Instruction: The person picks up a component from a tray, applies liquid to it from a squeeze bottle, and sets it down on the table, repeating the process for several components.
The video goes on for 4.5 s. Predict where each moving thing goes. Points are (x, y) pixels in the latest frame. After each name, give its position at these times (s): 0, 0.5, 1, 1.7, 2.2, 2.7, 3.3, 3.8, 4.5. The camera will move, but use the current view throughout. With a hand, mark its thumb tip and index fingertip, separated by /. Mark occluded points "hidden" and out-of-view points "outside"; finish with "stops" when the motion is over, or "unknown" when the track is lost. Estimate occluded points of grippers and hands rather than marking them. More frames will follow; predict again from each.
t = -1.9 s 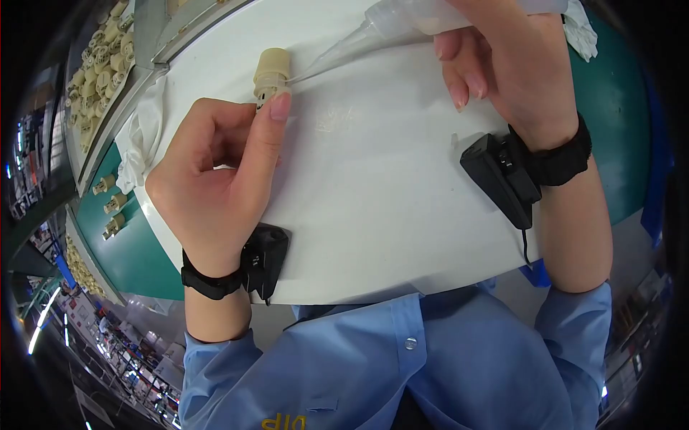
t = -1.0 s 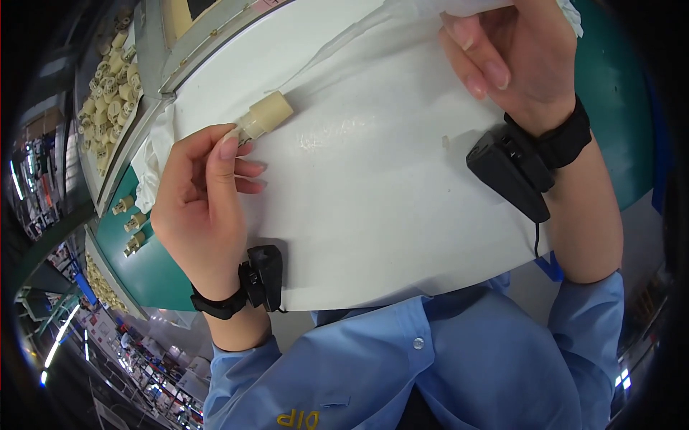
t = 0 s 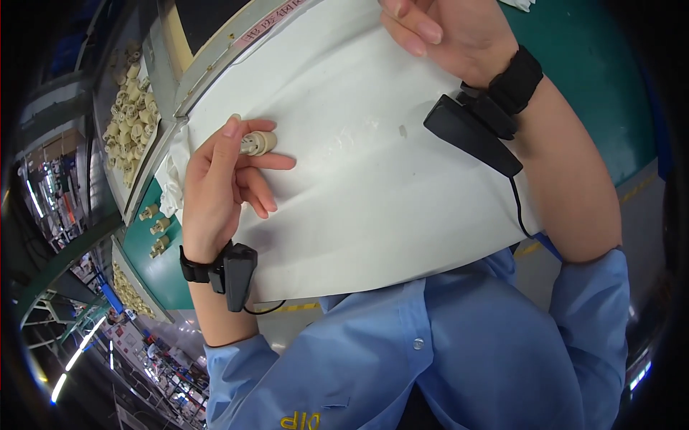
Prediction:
beige plastic component: (257, 143) (263, 141) (171, 209) (145, 227) stops
left hand: (229, 117)/(270, 125) (241, 118)/(270, 126) (149, 217)/(178, 187) (106, 210)/(113, 202) outside outside unknown

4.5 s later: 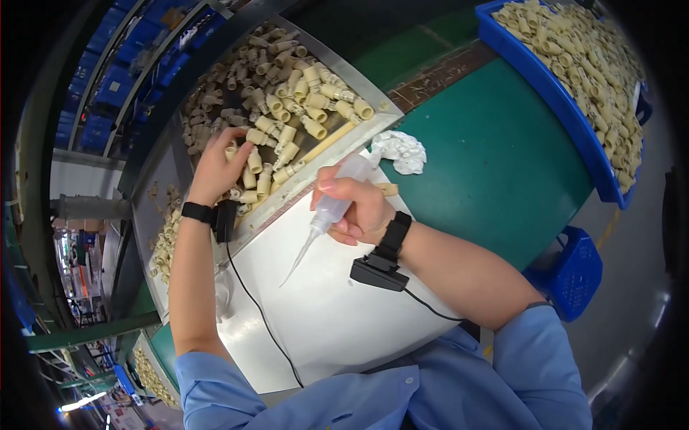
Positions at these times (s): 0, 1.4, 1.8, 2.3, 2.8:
clear squeeze bottle: (340, 193) (339, 204) (334, 220) (332, 213) (322, 222)
heap of beige plastic components: (258, 134) (236, 180) (236, 180) hidden hidden
left hand: (252, 147)/(245, 131) (288, 285)/(280, 265) (284, 285)/(274, 278) (291, 287)/(276, 288) (290, 289)/(275, 296)
right hand: (326, 181)/(320, 208) (331, 178)/(321, 203) (324, 201)/(323, 224) (301, 200)/(319, 219) (292, 205)/(317, 224)

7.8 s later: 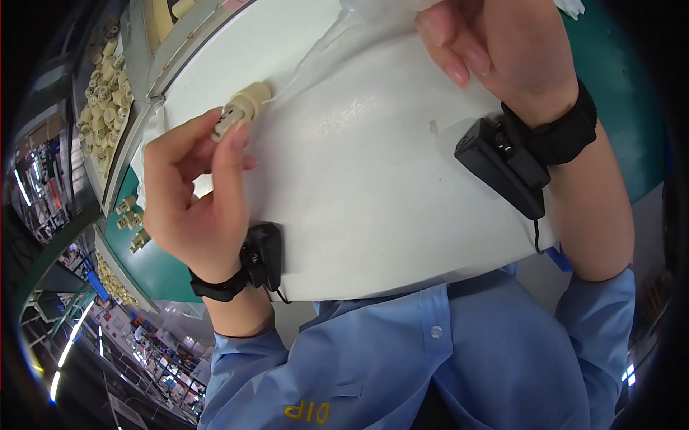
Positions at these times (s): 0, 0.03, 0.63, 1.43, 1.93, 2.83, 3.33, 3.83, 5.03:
clear squeeze bottle: (387, 4) (387, 4) outside outside outside outside outside outside outside
beige plastic component: (241, 110) (239, 113) (247, 125) (247, 118) (196, 167) hidden hidden (123, 223) (123, 223)
beige plastic component: hidden hidden hidden hidden hidden hidden hidden (232, 92) (280, 78)
left hand: (240, 121)/(219, 117) (233, 124)/(212, 117) (202, 118)/(245, 91) (216, 101)/(249, 97) (183, 166)/(207, 149) (99, 122)/(99, 114) (188, 5)/(175, 18) (240, 91)/(246, 67) (279, 104)/(249, 105)

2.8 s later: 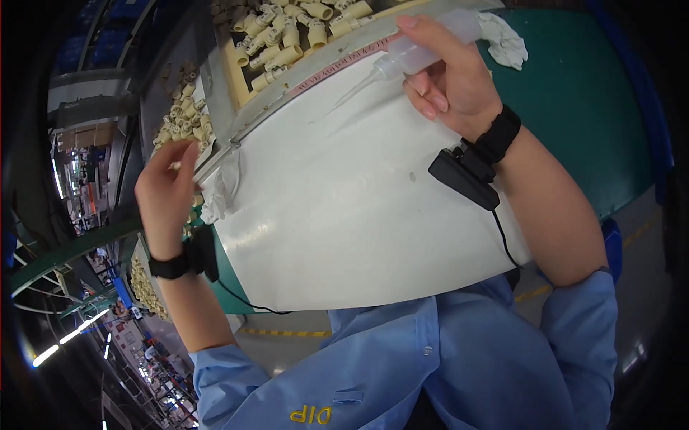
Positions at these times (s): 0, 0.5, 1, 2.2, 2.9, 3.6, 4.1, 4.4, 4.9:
clear squeeze bottle: (428, 45) (428, 45) (422, 48) (389, 85) (387, 91) (385, 92) stops
beige plastic component: hidden hidden (296, 151) (323, 146) (322, 145) (319, 146) stops
left hand: (191, 148)/(189, 143) (262, 81)/(250, 87) (301, 152)/(304, 137) (322, 162)/(303, 161) (322, 161)/(303, 160) (320, 161)/(300, 162) (319, 160)/(299, 164) stops
right hand: (405, 18)/(397, 47) (401, 19)/(403, 50) (403, 24)/(394, 54) (370, 42)/(377, 71) (364, 47)/(365, 64) (364, 52)/(371, 74) (366, 52)/(379, 79) (366, 53)/(381, 79) (361, 54)/(380, 81)

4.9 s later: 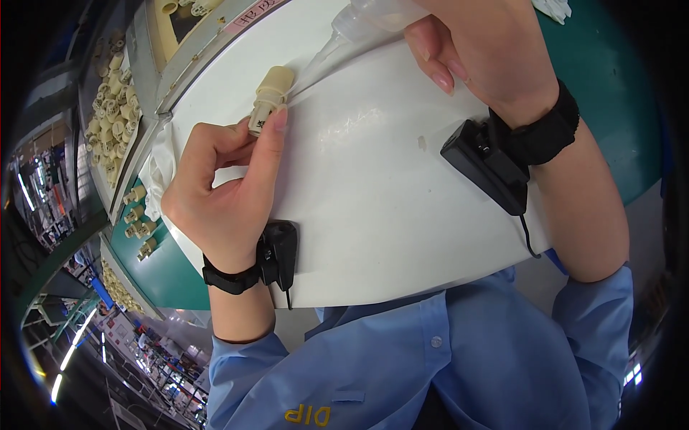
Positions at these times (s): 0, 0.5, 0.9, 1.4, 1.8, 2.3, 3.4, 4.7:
clear squeeze bottle: (388, 11) (380, 14) (380, 15) (352, 8) (314, 3) (318, 4) hidden outside
beige plastic component: (270, 99) (265, 98) (263, 96) (260, 96) (264, 124) (267, 133) (271, 131) hidden
left hand: (276, 117)/(246, 136) (270, 114)/(243, 140) (265, 110)/(241, 141) (259, 114)/(237, 135) (249, 136)/(226, 120) (239, 145)/(229, 113) (251, 108)/(284, 114) (121, 172)/(115, 165)

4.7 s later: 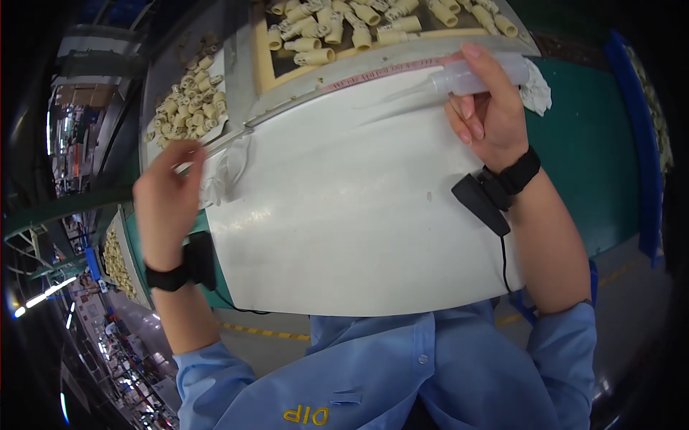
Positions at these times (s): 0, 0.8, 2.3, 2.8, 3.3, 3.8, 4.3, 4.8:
clear squeeze bottle: (479, 74) (479, 74) (447, 95) (441, 97) (435, 104) (429, 107) stops
left hand: (196, 157)/(191, 150) (311, 60)/(306, 56) (347, 169)/(325, 166) (346, 168)/(322, 167) (347, 166)/(321, 167) (346, 165)/(322, 164) (343, 163)/(320, 162) (337, 161)/(317, 160)
right hand: (470, 46)/(443, 63) (476, 44)/(446, 59) (424, 64)/(423, 88) stops

